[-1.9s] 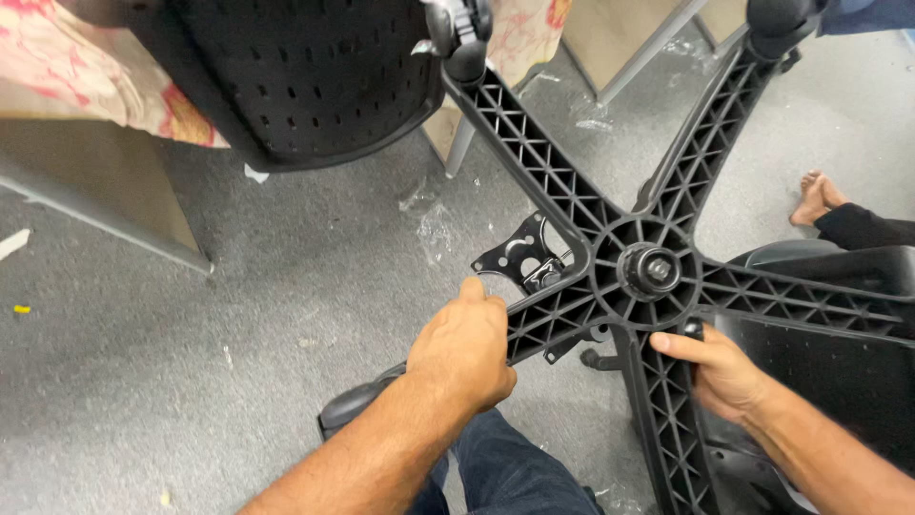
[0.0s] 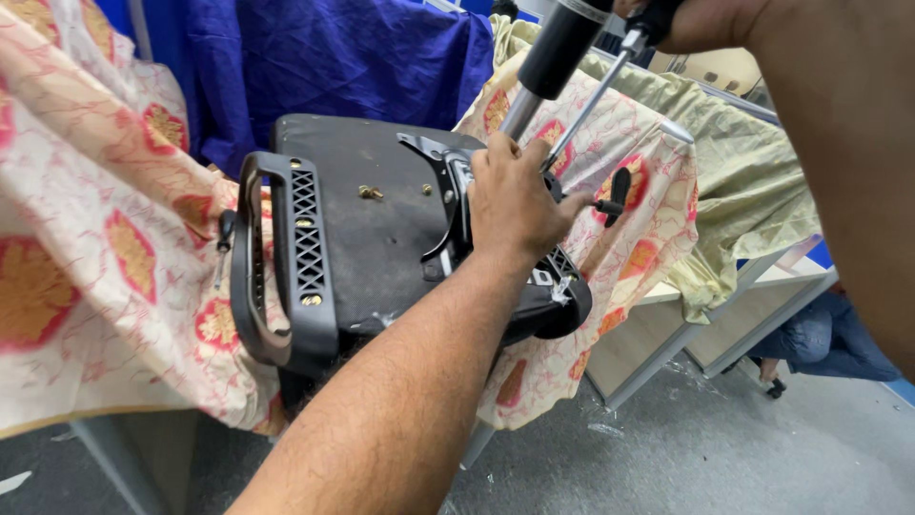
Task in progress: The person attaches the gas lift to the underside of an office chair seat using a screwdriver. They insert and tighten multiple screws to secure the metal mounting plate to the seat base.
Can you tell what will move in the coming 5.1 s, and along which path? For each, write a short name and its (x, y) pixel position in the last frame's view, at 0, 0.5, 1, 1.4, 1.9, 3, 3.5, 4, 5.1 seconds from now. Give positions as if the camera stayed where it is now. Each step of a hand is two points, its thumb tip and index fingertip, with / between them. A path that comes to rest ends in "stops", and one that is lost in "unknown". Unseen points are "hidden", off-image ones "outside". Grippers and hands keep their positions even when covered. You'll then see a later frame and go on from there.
chair base with gas lift and mounting plate: (540, 83) (518, 45) outside outside outside outside outside outside outside
black-handled screwdriver: hidden hidden (665, 61) (478, 165) (509, 124) outside outside (517, 31) (514, 39)
brass screw: (426, 189) hidden hidden hidden hidden outside outside outside outside
left hand: (581, 207)/(548, 163) (542, 74)/(483, 36) (472, 2)/(453, 6) outside outside outside outside outside outside

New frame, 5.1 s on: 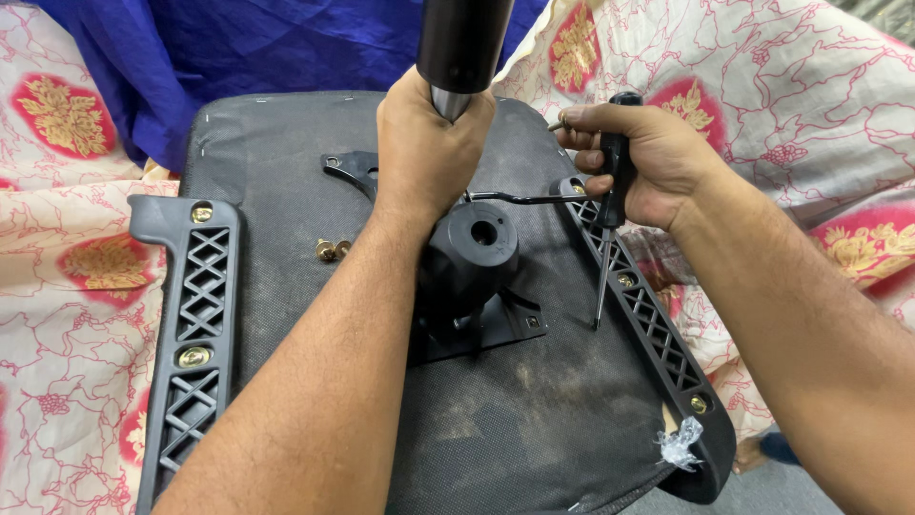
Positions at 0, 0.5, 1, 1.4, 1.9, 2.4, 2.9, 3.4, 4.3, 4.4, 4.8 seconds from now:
black-handled screwdriver: (612, 207) (607, 208) (577, 164) (549, 156) (536, 153) (543, 152) (544, 157) (547, 165) stops
left hand: (484, 84)/(472, 91) (486, 84)/(477, 101) (508, 91)/(480, 83) (483, 109)/(467, 127) (483, 113)/(470, 132) (487, 118)/(465, 137) (487, 117)/(468, 138) (485, 115)/(467, 147) (483, 116)/(473, 125) (483, 118)/(475, 106) (478, 121)/(470, 130)
right hand: (577, 114)/(570, 121) (569, 116)/(563, 124) (518, 75)/(530, 84) (473, 109)/(478, 117) (442, 125)/(456, 140) (456, 129)/(467, 136) (452, 132)/(461, 136) (457, 147)/(459, 148) (454, 138)/(451, 150) (461, 130)/(455, 145) (463, 145)/(443, 148)

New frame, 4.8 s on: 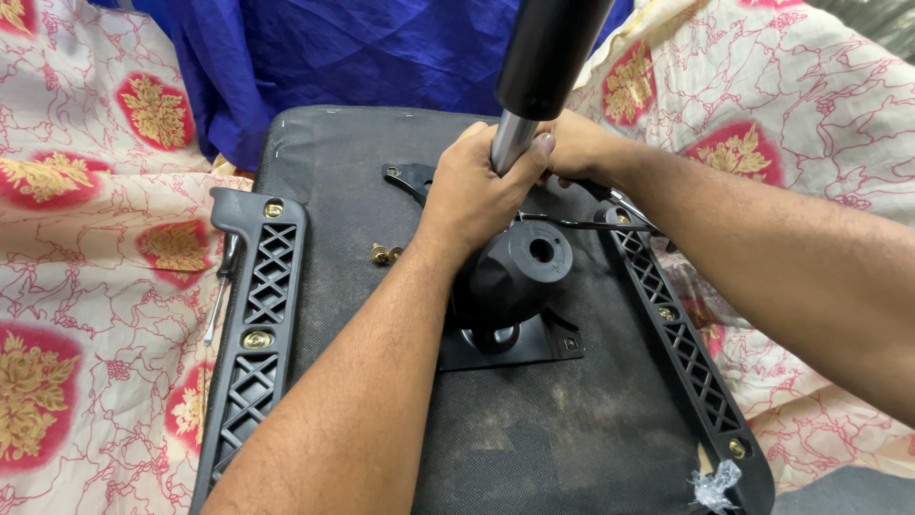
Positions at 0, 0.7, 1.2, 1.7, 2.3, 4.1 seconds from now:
black-handled screwdriver: (600, 192) (602, 190) hidden hidden hidden (623, 7)
left hand: (552, 141)/(539, 149) (549, 141)/(532, 148) (548, 139)/(524, 155) (546, 135)/(532, 153) (546, 141)/(534, 157) (544, 127)/(519, 176)
right hand: (522, 161)/(502, 162) (519, 158)/(513, 149) (503, 164)/(508, 160) (506, 170)/(509, 164) (508, 178)/(512, 168) outside

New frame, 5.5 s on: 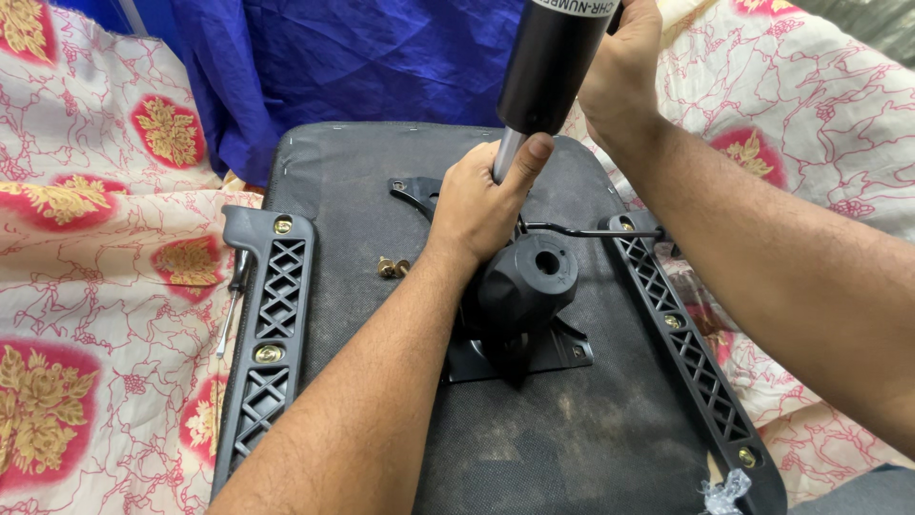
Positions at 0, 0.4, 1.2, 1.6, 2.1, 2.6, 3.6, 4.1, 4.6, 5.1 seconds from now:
black-handled screwdriver: (613, 21) (614, 29) (604, 48) (597, 55) (599, 40) (597, 51) (574, 101) (570, 90) (572, 92) (572, 102)
right hand: (559, 9)/(568, 9) (577, 1)/outside (578, 39)/(576, 25) (550, 43)/(548, 38) (579, 30)/(566, 28) (555, 38)/(563, 20) (564, 42)/(578, 2) (559, 38)/(557, 5) (567, 42)/(557, 22) (572, 24)/(578, 8)

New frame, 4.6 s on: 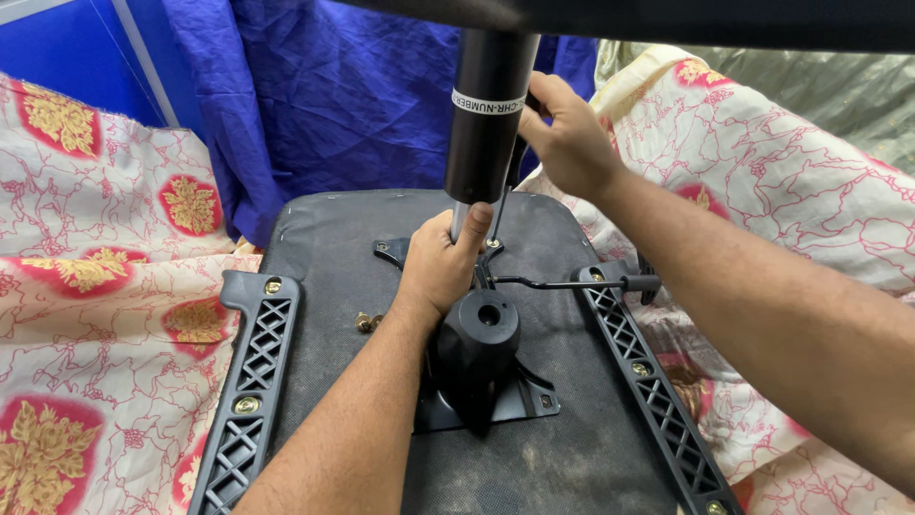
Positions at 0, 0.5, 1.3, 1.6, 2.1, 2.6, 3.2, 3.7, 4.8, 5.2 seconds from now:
right hand: (507, 118)/(498, 102) (513, 102)/(519, 88) (504, 117)/(492, 103) (504, 110)/(488, 110) (523, 107)/(517, 91) (512, 102)/(514, 103) (516, 103)/(516, 93) (493, 123)/(489, 116) (491, 122)/(488, 114) (503, 124)/(501, 103)

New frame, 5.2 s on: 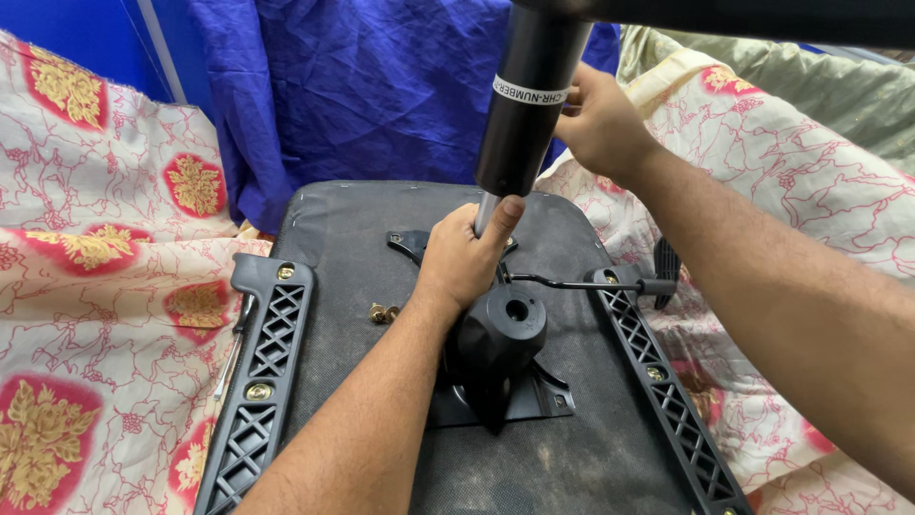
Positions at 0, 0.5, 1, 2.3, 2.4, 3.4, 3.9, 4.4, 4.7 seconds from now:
black-handled screwdriver: (550, 146) (550, 146) (558, 132) (563, 294) (545, 282) (542, 278) stops
left hand: (518, 201)/(495, 248) (517, 198)/(494, 243) (516, 198)/(495, 245) (391, 207)/(396, 215) (398, 213)/(403, 222) (409, 231)/(397, 227) (401, 234)/(408, 222) (403, 234)/(392, 231) (404, 234)/(395, 222)
right hand: (527, 119)/(526, 98) (540, 113)/(531, 90) (548, 105)/(551, 76) (499, 236)/(506, 199) (487, 223)/(489, 208) (487, 214)/(488, 210) (484, 216)/(485, 218) (481, 216)/(480, 224) (483, 216)/(485, 218)

